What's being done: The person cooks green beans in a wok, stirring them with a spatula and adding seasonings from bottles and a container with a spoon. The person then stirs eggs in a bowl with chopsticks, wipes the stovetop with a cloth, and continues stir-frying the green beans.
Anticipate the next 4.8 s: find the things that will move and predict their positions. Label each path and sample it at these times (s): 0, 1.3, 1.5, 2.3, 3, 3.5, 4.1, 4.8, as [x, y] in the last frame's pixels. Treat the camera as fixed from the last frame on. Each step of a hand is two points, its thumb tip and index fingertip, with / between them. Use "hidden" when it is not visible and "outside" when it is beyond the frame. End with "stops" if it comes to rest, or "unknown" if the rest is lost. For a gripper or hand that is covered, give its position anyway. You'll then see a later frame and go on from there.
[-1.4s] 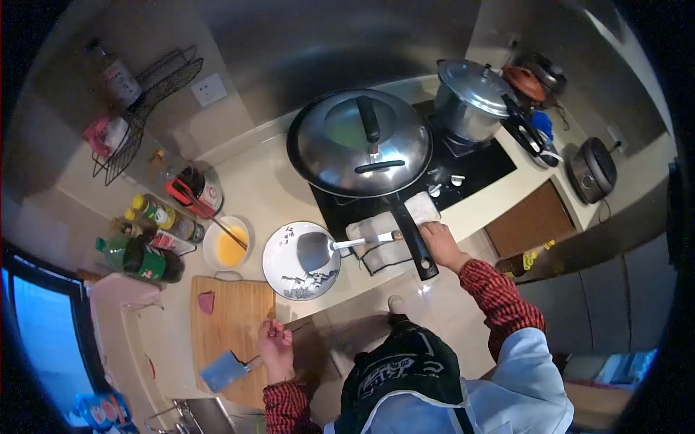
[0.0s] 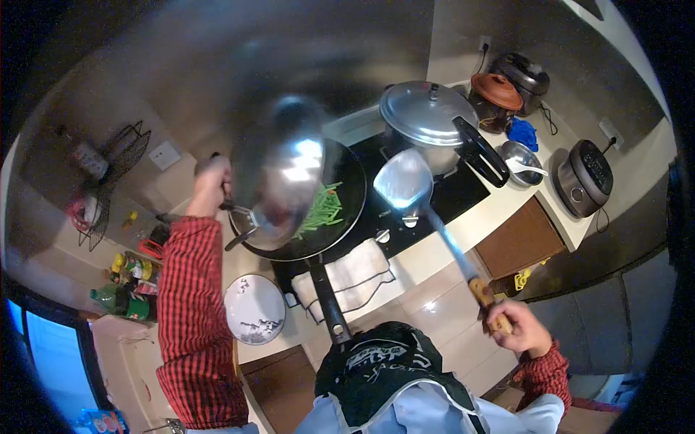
steel wok lid with black handle: [276, 174] [202, 217] [197, 217] stops
metal spatula with wooden handle: [448, 241] [340, 154] [340, 144] [323, 196] [306, 143] [302, 156] [313, 220] [315, 221]
sauce bottle with yellow and green label: [141, 268] [141, 268] [141, 268] [150, 272] [97, 275] [176, 347] [199, 352] [208, 319]
yellow bottle cap: [118, 260] [118, 260] [118, 260] [122, 260] [62, 282] [134, 343] [166, 345] [144, 311]
green beans: [321, 209] [277, 201] [276, 207] [265, 209] [275, 215] [295, 205] [306, 206] [306, 206]
left hand: [226, 161]/[226, 165] [200, 241]/[193, 237] [199, 240]/[194, 238] [131, 258]/[123, 256] [70, 275]/[68, 271] [149, 342]/[145, 337] [204, 346]/[186, 342] [223, 361]/[236, 310]
right hand: [492, 341]/[492, 321] [320, 145]/[322, 140] [311, 135]/[316, 123] [279, 216]/[273, 203] [267, 130]/[274, 122] [265, 171]/[263, 163] [302, 285]/[285, 267] [150, 310]/[161, 300]

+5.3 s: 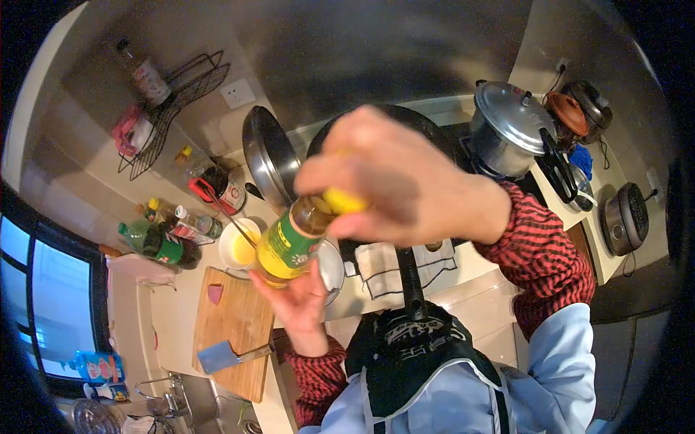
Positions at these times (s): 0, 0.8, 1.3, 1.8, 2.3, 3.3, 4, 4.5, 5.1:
sauce bottle with yellow and green label: [291, 241] [342, 65] [343, 123] [336, 106] [349, 127] [333, 93] [336, 117] [309, 64] [347, 140]
yellow bottle cap: [345, 199] [523, 257] [519, 267] [521, 272] [519, 275] [528, 281] [527, 283] [525, 282] [522, 286]
left hand: [249, 270]/[280, 240] [376, 71]/[354, 53] [368, 123]/[345, 108] [372, 111]/[354, 94] [368, 121]/[357, 108] [375, 107]/[347, 93] [361, 119]/[344, 106] [356, 63]/[338, 64] [365, 134]/[349, 115]
right hand: [334, 227]/[327, 193] [523, 256]/[522, 247] [522, 265]/[518, 258] [523, 267]/[518, 261] [521, 273]/[516, 268] [531, 276]/[526, 271] [530, 281]/[525, 276] stops

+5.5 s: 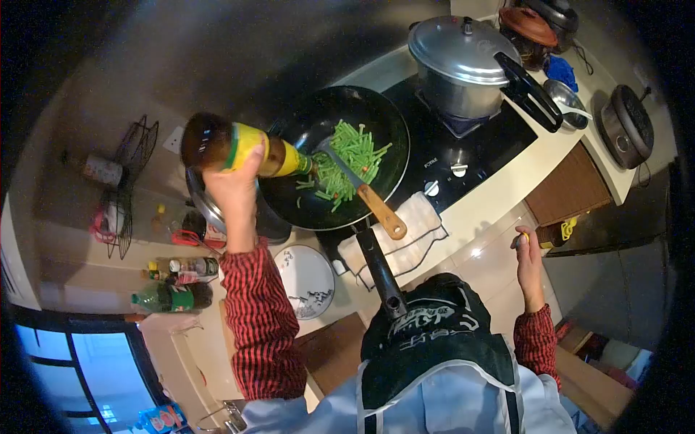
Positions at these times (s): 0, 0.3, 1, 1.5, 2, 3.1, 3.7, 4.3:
sauce bottle with yellow and green label: [245, 150] [246, 150] [265, 151] [277, 154] [270, 144] [274, 145] [261, 157] [303, 216]
yellow bottle cap: [521, 239] [518, 238] [522, 241] [522, 241] [522, 240] [522, 243] [502, 224] [443, 215]
left hand: [269, 151]/[245, 138] [252, 143]/[243, 139] [276, 150]/[252, 140] [287, 152]/[263, 143] [281, 142]/[258, 133] [288, 141]/[260, 133] [281, 156]/[246, 145] [313, 217]/[284, 207]
right hand: [521, 237]/[516, 231] [517, 237]/[512, 231] [520, 241]/[515, 234] [522, 242]/[517, 235] [524, 237]/[518, 231] [523, 241]/[517, 235] [503, 223]/[496, 216] [450, 207]/[433, 205]

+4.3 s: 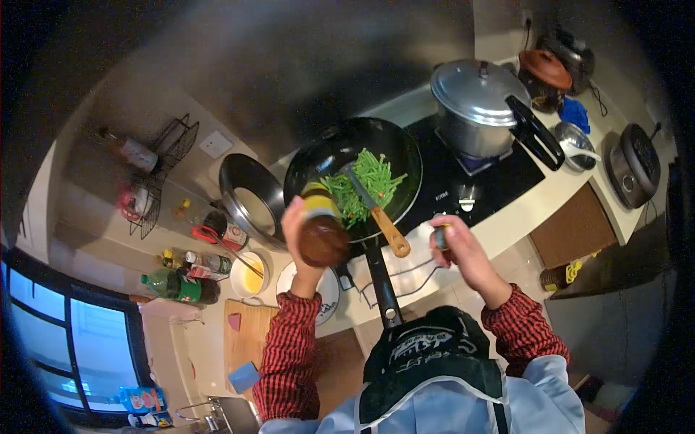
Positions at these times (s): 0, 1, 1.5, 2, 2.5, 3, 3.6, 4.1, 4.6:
sauce bottle with yellow and green label: [321, 222] [326, 269] [341, 309] [331, 331] [322, 328] [218, 322] [194, 306] [288, 348] [355, 397]
yellow bottle cap: [441, 234] [363, 297] [336, 221] [309, 273] [293, 263] [189, 303] [151, 271] [279, 302] [363, 357]
white cloth with dark trim: [400, 267] [400, 267] [400, 267] [400, 267] [400, 267] [400, 267] [403, 266] [413, 311] [346, 349]
left hand: [330, 226]/[307, 211] [325, 324]/[323, 280] [339, 366]/[330, 309] [310, 376]/[330, 328] [303, 373]/[328, 326] [249, 327]/[224, 314] [194, 324]/[208, 298] [306, 377]/[287, 353] [365, 427]/[340, 402]
right hand: [447, 228]/[433, 225] [345, 327]/[332, 295] [346, 208]/[322, 209] [322, 284]/[295, 264] [293, 265]/[283, 261] [363, 198]/[345, 172] [402, 274]/[409, 252] [417, 327]/[413, 318] [353, 381]/[340, 362]

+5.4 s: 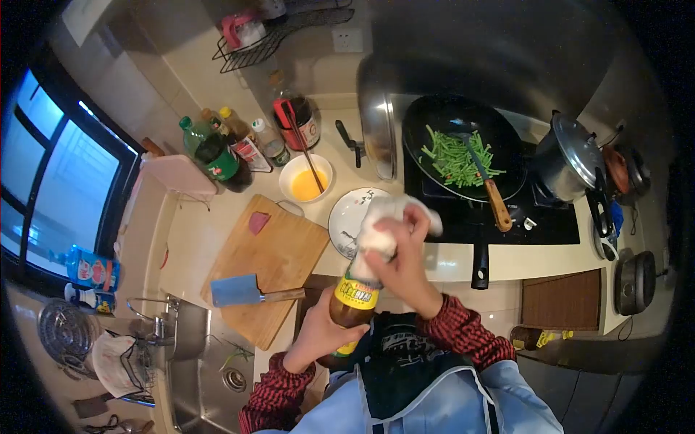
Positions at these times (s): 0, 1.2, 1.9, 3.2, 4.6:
metal spatula with wooden handle: [484, 176] [484, 176] [484, 176] [489, 149] [473, 111]
sauce bottle with yellow and green label: [354, 298] [242, 224] [222, 101] [262, 131] [262, 131]
yellow bottle cap: hidden [152, 195] [189, 90] [240, 104] [240, 104]
white cloth with dark trim: [393, 226] [342, 265] [458, 254] stops
left hand: [365, 327]/[344, 288] [180, 190]/[171, 178] [202, 78]/[195, 89] [427, 244]/[425, 224] [228, 47]/[227, 57]
right hand: [373, 249]/[384, 223] [344, 238]/[330, 236] [450, 273]/[464, 253] [510, 168]/[500, 155] [503, 83]/[501, 86]

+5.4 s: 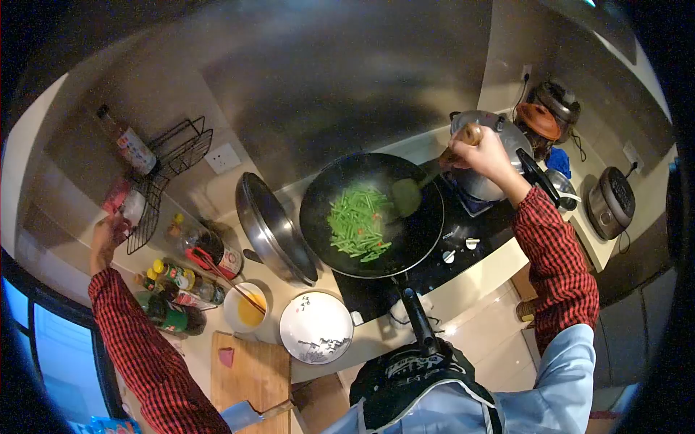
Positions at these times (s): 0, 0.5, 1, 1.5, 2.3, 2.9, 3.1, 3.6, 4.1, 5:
metal spatula with wooden handle: [434, 171] [389, 225] [418, 192] [384, 201] [395, 235] [421, 275] [381, 254] [417, 286] [424, 276] [430, 287]
seasoning container with pink lid: [125, 203] [106, 202] [275, 343] [276, 358] [290, 352] [268, 382] [273, 382] [283, 372] [312, 354] [352, 355]
green beans: [358, 224] [363, 235] [365, 222] [360, 228] [366, 227] [364, 243] [362, 236] [360, 245] [370, 236] [370, 236]
left hand: [117, 209]/[123, 222] [77, 225]/[81, 216] [235, 376]/[248, 363] [245, 394]/[257, 382] [260, 389]/[274, 383] [254, 404]/[262, 400] [257, 402]/[265, 398] [268, 391]/[274, 392] [288, 385]/[289, 371] [328, 383]/[331, 375]
right hand: [452, 140]/[455, 144] [424, 237]/[409, 232] [446, 193]/[441, 184] [412, 207]/[406, 199] [437, 267]/[427, 261] [463, 282]/[455, 274] [408, 271]/[402, 262] [471, 309]/[449, 306] [466, 298]/[448, 301] [387, 365]/[379, 362]

